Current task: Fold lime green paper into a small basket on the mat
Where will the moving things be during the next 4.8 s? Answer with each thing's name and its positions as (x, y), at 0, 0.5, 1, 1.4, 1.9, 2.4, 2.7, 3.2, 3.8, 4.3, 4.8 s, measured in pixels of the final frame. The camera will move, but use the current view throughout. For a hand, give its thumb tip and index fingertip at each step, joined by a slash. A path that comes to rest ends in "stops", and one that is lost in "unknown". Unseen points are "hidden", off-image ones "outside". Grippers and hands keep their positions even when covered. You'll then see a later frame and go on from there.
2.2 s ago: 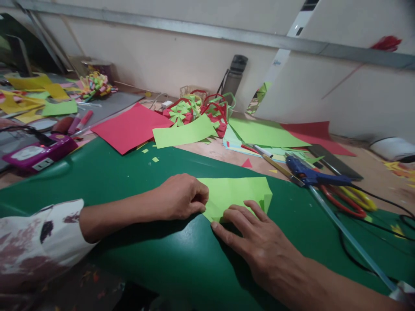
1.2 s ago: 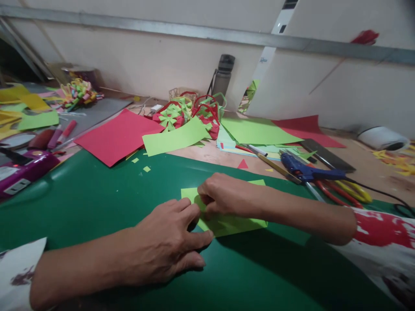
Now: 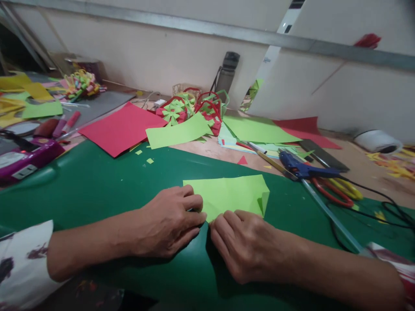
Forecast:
creased lime green paper sheet: (226, 197) (237, 212) (244, 210) (247, 197) (239, 189) (241, 191) (250, 183) (256, 187) (252, 184) (240, 187) (238, 189)
left hand: (198, 229)/(196, 231) (205, 220)/(205, 227) (223, 225)/(227, 214) (214, 215)/(218, 216) (211, 196)/(207, 203) (218, 202)/(213, 211) (227, 201)/(223, 205) (236, 210)/(243, 199) (206, 180)/(206, 183) (246, 224)/(252, 196) (260, 246)/(259, 206)
right hand: (214, 235)/(222, 242) (261, 201)/(255, 205) (279, 222)/(278, 222) (289, 206)/(291, 216) (279, 210)/(282, 218) (272, 213)/(278, 221) (291, 211)/(286, 219) (307, 218)/(281, 211) (307, 219)/(288, 221) (279, 221)/(277, 222) (288, 185)/(279, 194)

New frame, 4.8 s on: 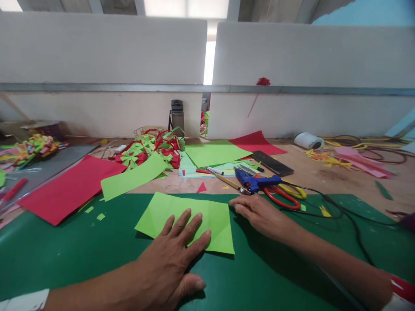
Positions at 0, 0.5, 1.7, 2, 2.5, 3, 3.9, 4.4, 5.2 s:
creased lime green paper sheet: (191, 222) (188, 224) (178, 251) (191, 264) (189, 267) (188, 249) (190, 247) (190, 252) (193, 251)
left hand: (210, 288)/(213, 235) (210, 288)/(214, 231) (166, 204)/(174, 187) (178, 210)/(188, 191) (183, 212)/(194, 192) (170, 183)/(169, 172) (164, 232)/(172, 199) (165, 232)/(174, 202) (165, 219)/(169, 200)
right hand: (234, 204)/(232, 215) (224, 213)/(236, 222) (238, 254)/(248, 272) unknown

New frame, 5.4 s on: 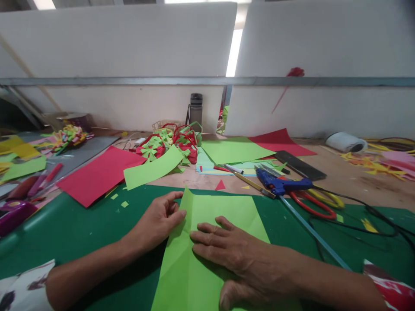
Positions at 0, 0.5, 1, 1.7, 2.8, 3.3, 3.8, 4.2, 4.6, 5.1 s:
creased lime green paper sheet: (217, 246) (213, 244) (213, 243) (212, 250) (209, 248) (207, 248) (215, 242) (221, 237) (222, 243) (219, 248)
blue hot glue gun: (276, 183) (276, 183) (276, 183) (276, 183) (276, 183) (276, 183) (276, 183) (272, 185) (270, 182) (290, 160)
left hand: (189, 212)/(190, 196) (189, 213)/(194, 197) (186, 208)/(186, 194) (181, 204)/(180, 191) (182, 210)/(180, 194) (184, 211)/(185, 196) unknown
right hand: outside/(188, 253) outside/(189, 251) (210, 301)/(191, 242) outside/(190, 252) (210, 310)/(188, 255) (209, 297)/(191, 244) (245, 239)/(247, 231) (291, 189)/(283, 184) (284, 188)/(278, 183) (284, 172)/(292, 185)

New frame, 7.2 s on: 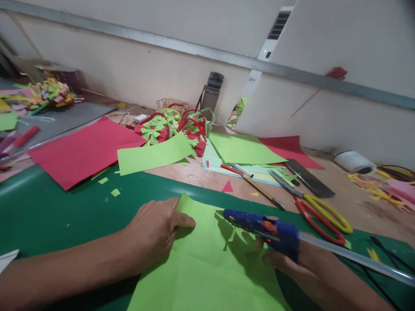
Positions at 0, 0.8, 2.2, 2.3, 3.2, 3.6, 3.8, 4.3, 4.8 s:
creased lime green paper sheet: (211, 259) (211, 259) (209, 259) (209, 259) (210, 261) (208, 267) (208, 264) (197, 271) (200, 269)
blue hot glue gun: (266, 230) (259, 228) (256, 229) (257, 229) (260, 238) (261, 247) (288, 216) (290, 198) (297, 205)
left hand: (171, 225)/(190, 229) (173, 224)/(190, 229) (175, 223)/(191, 229) (177, 223)/(192, 228) (177, 223)/(192, 226) (181, 221)/(191, 224) (178, 219)/(190, 221) (176, 207)/(189, 184) (178, 207)/(182, 174)
right hand: (263, 248)/(256, 238) (260, 246)/(252, 237) (262, 249)/(249, 233) (262, 250)/(250, 232) (267, 251)/(256, 238) (276, 265)/(251, 236) (286, 226)/(274, 198) (301, 206)/(293, 182) (291, 220)/(281, 197)

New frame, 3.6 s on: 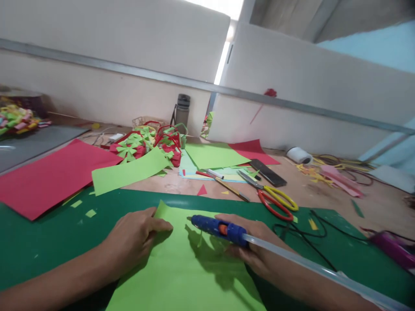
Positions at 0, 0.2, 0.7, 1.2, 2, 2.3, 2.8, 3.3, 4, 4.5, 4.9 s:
creased lime green paper sheet: (188, 263) (188, 262) (177, 269) (180, 267) (186, 258) (190, 254) (194, 250) stops
blue hot glue gun: (222, 230) (240, 202) (252, 190) (251, 193) stops
left hand: (160, 227)/(171, 229) (158, 225)/(170, 226) (155, 213)/(166, 192) (156, 213)/(159, 184) (153, 214)/(162, 214) (154, 237)/(176, 214) (155, 259)/(177, 219) (158, 253)/(178, 222) (163, 246)/(184, 222) (178, 228)/(191, 217) (179, 225)/(191, 216)
right hand: (235, 242)/(216, 224) (242, 211)/(233, 191) (261, 196)/(254, 177) (250, 207)/(243, 191) outside/(164, 249) outside/(165, 248) outside/(166, 257) outside/(179, 274) outside/(180, 273) stops

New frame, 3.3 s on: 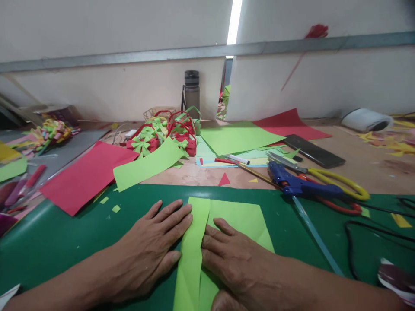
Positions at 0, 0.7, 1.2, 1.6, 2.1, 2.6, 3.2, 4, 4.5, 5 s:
creased lime green paper sheet: (220, 255) (221, 256) (220, 255) (219, 255) (222, 256) (221, 260) (224, 269) (231, 276) (229, 277) (225, 264)
blue hot glue gun: (290, 183) (290, 183) (290, 183) (290, 183) (290, 183) (290, 183) (290, 183) (312, 166) (325, 155) (275, 203)
left hand: (179, 252)/(197, 219) (183, 246)/(203, 219) (197, 228)/(212, 214) (198, 224)/(212, 213) (195, 228)/(209, 221) (202, 225)/(211, 208) (193, 232)/(207, 219) (192, 219)/(213, 208) (196, 214)/(204, 207) (193, 213)/(202, 209)
right hand: outside/(204, 277) outside/(204, 276) outside/(205, 274) outside/(206, 277) outside/(196, 264) outside/(201, 272) outside/(202, 272) unknown

